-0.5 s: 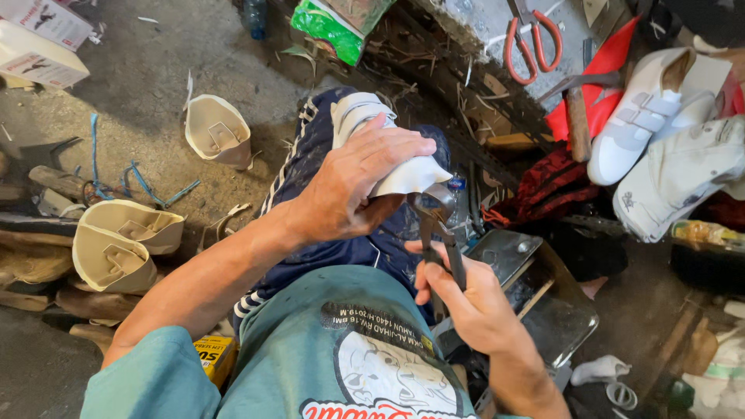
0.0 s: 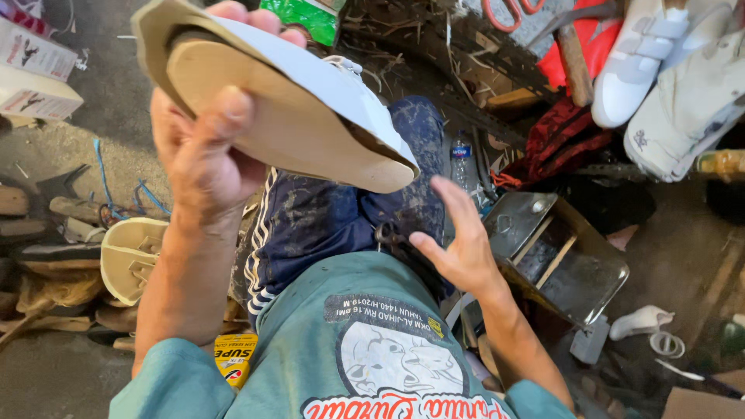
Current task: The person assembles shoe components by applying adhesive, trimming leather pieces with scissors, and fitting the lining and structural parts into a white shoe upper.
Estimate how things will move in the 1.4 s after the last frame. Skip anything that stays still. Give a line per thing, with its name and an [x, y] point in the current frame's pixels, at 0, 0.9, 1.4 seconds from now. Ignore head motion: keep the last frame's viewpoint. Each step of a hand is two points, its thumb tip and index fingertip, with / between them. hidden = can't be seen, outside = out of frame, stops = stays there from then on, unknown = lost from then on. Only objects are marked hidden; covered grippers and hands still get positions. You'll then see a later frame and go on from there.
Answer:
white strapped shoe upper on a last: [279, 102] [297, 195] [294, 131]
left hand: [249, 109]/[247, 30] [172, 167]/[180, 99] [298, 148]/[286, 89]
right hand: [414, 245]/[438, 188] [408, 315]/[447, 176] [420, 270]/[428, 260]

